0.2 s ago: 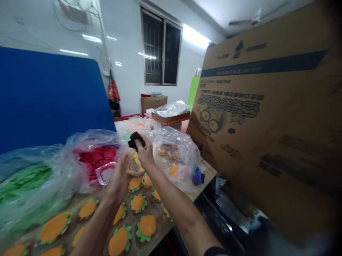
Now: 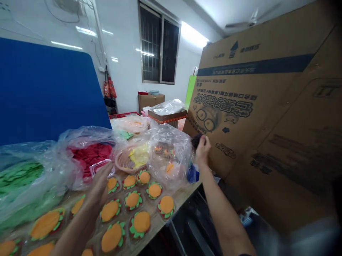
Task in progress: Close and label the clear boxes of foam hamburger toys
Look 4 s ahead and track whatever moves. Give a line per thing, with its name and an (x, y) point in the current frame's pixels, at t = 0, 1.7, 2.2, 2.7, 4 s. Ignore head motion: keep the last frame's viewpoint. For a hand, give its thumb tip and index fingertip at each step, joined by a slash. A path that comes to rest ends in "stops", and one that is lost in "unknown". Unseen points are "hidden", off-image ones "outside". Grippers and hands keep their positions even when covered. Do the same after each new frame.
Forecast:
clear box with foam hamburger: (144, 177) hidden (136, 179) (78, 235) outside
left hand: (116, 163)/(116, 161) (4, 255)/(70, 232) unknown

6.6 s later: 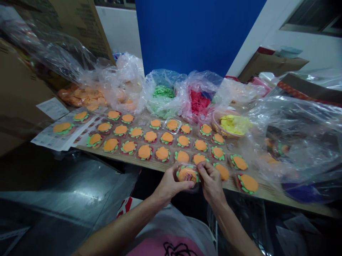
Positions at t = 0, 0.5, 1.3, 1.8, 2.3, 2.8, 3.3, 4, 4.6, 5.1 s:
clear box with foam hamburger: (188, 176) (188, 190) (189, 185) (194, 193) (194, 184) (190, 174) (191, 173) (190, 170) (194, 181) (193, 184)
left hand: (194, 182)/(189, 168) (194, 197)/(195, 185) (196, 189)/(196, 180) (202, 198)/(204, 185) (201, 184)/(198, 175) (195, 173)/(192, 166) (195, 169)/(194, 163) (195, 170)/(190, 160) (202, 189)/(196, 173) (201, 192)/(195, 174)
right hand: (199, 165)/(199, 171) (183, 173)/(188, 177) (199, 175)/(202, 185) (197, 174)/(203, 182) (203, 173)/(207, 185) (198, 183)/(200, 192) (202, 179)/(201, 186) (187, 185)/(188, 190) (203, 171)/(202, 174) (203, 174)/(203, 179)

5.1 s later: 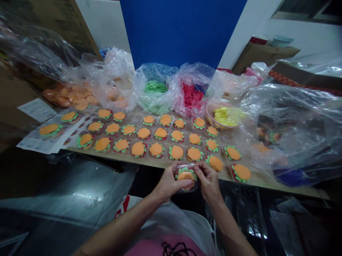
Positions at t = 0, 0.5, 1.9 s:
clear box with foam hamburger: (186, 177) (187, 179) (224, 190)
left hand: (193, 184)/(188, 167) (193, 189)/(188, 175) unknown
right hand: (195, 167)/(195, 171) (195, 169)/(196, 173) (225, 191)/(224, 187)

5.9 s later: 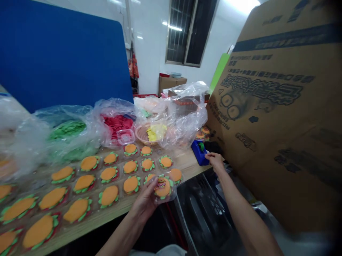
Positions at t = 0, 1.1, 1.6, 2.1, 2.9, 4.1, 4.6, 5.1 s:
clear box with foam hamburger: (163, 188) (167, 182) (163, 173) (161, 171) (179, 160) hidden hidden hidden
left hand: (159, 179)/(160, 178) (166, 173)/(166, 174) (158, 166)/(159, 167) (156, 165)/(156, 165) (163, 170)/(166, 170) (164, 191)/(164, 193) (165, 190)/(165, 191) (158, 181)/(163, 187)

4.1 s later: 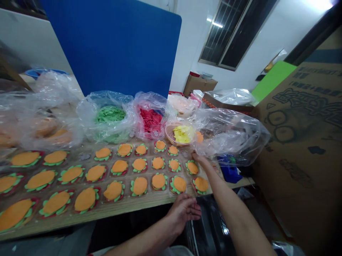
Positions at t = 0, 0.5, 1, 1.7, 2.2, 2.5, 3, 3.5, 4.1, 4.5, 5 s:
clear box with foam hamburger: (192, 168) (192, 168) (195, 163) (170, 185) (158, 182) (159, 185) (159, 183) (164, 189) (168, 196) (168, 201) (169, 206)
left hand: (195, 199)/(193, 200) (196, 198)/(194, 199) (189, 187)/(194, 195) (160, 168)/(171, 170) (146, 170)/(161, 168) (148, 168)/(163, 169) (157, 173)/(160, 169) (166, 182)/(168, 177) (172, 195)/(173, 186) (172, 205)/(175, 195) (173, 206)/(175, 198)

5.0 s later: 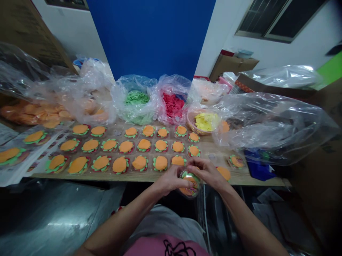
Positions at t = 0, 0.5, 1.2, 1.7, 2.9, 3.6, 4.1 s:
clear box with foam hamburger: (189, 184) (186, 176) (182, 162) (183, 162) (190, 180) (187, 184) (188, 183)
left hand: (193, 185)/(195, 179) (191, 174)/(190, 168) (180, 154)/(178, 153) (186, 160)/(181, 156) (193, 191)/(191, 174) (193, 194)/(188, 179) (194, 195)/(190, 175)
right hand: (189, 166)/(189, 169) (194, 163)/(199, 173) (192, 167)/(189, 175) (180, 176)/(183, 178) (188, 181)/(191, 180) (190, 179)/(190, 179) (186, 180)/(190, 184)

